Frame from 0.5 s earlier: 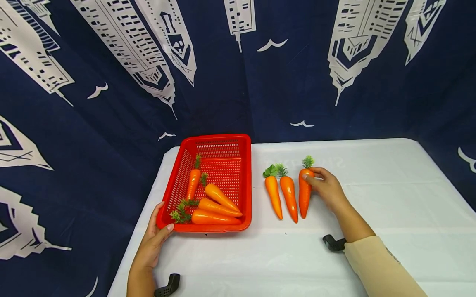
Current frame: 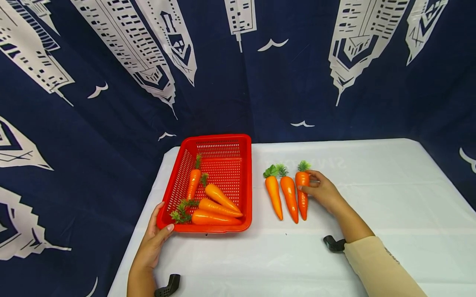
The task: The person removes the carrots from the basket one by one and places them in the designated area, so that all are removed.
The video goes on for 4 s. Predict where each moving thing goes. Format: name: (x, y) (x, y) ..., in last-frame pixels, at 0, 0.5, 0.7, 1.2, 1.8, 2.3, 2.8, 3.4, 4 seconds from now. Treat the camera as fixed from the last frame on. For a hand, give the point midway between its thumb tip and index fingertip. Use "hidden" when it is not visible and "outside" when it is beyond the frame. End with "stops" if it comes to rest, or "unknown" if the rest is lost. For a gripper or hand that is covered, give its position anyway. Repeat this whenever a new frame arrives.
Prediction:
right hand: (307, 178) (305, 182) (306, 181) (309, 175) (295, 174) (282, 178) (269, 186) (255, 196) (240, 202)

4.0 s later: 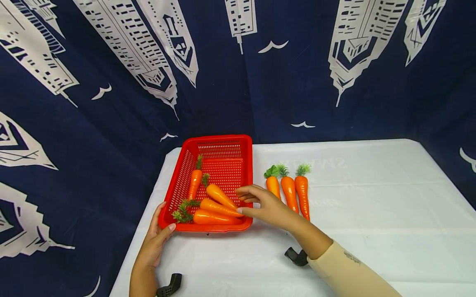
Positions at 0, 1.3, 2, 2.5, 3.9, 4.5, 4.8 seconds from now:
orange toy carrot: (213, 218) (213, 218) (208, 217) (208, 217) (210, 215) (213, 202) (217, 197)
right hand: (241, 201) (212, 210) (208, 216) (209, 217) (209, 217) (211, 200) (215, 192)

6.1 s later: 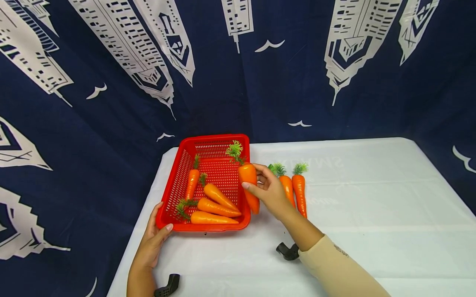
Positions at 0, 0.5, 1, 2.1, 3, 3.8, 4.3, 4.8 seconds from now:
orange toy carrot: (250, 185) (270, 184) (287, 184) (310, 191) (311, 195) stops
right hand: (251, 175) (271, 173) (290, 172) (315, 180) (317, 185) (325, 177) (321, 172) (310, 174)

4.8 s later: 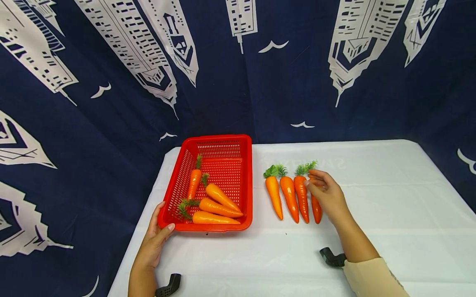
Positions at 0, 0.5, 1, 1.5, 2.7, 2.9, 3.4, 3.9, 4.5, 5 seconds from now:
right hand: (313, 175) (299, 179) (284, 185) (265, 189) (232, 205) (226, 207) (215, 210) (209, 214) (207, 218) (206, 218)

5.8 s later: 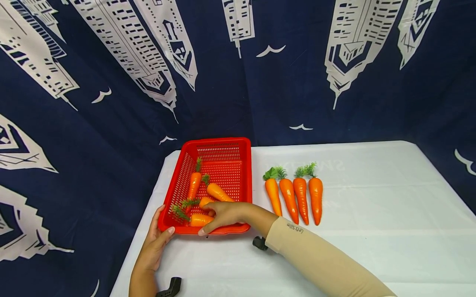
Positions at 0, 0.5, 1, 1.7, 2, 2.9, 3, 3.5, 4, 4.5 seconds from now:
yellow-orange toy carrot: (204, 220) (204, 218) (204, 216) (208, 200) (213, 198) (238, 185) (242, 183) (262, 183) (287, 184) (309, 188)
right hand: (206, 221) (205, 222) (205, 218) (208, 201) (213, 197) (238, 181) (242, 179) (262, 177) (288, 176) (312, 178)

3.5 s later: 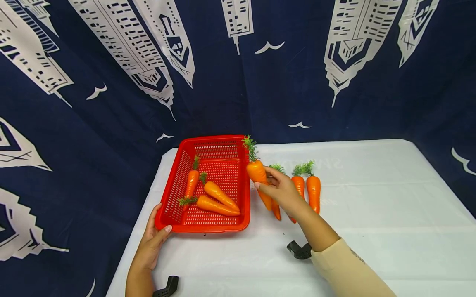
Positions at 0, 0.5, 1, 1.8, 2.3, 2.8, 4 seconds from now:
yellow-orange toy carrot: (260, 181) (286, 183) (307, 187) (323, 194) (324, 195) (321, 195) (321, 203)
right hand: (260, 176) (287, 174) (311, 177) (329, 184) (331, 189) (331, 189) (316, 179)

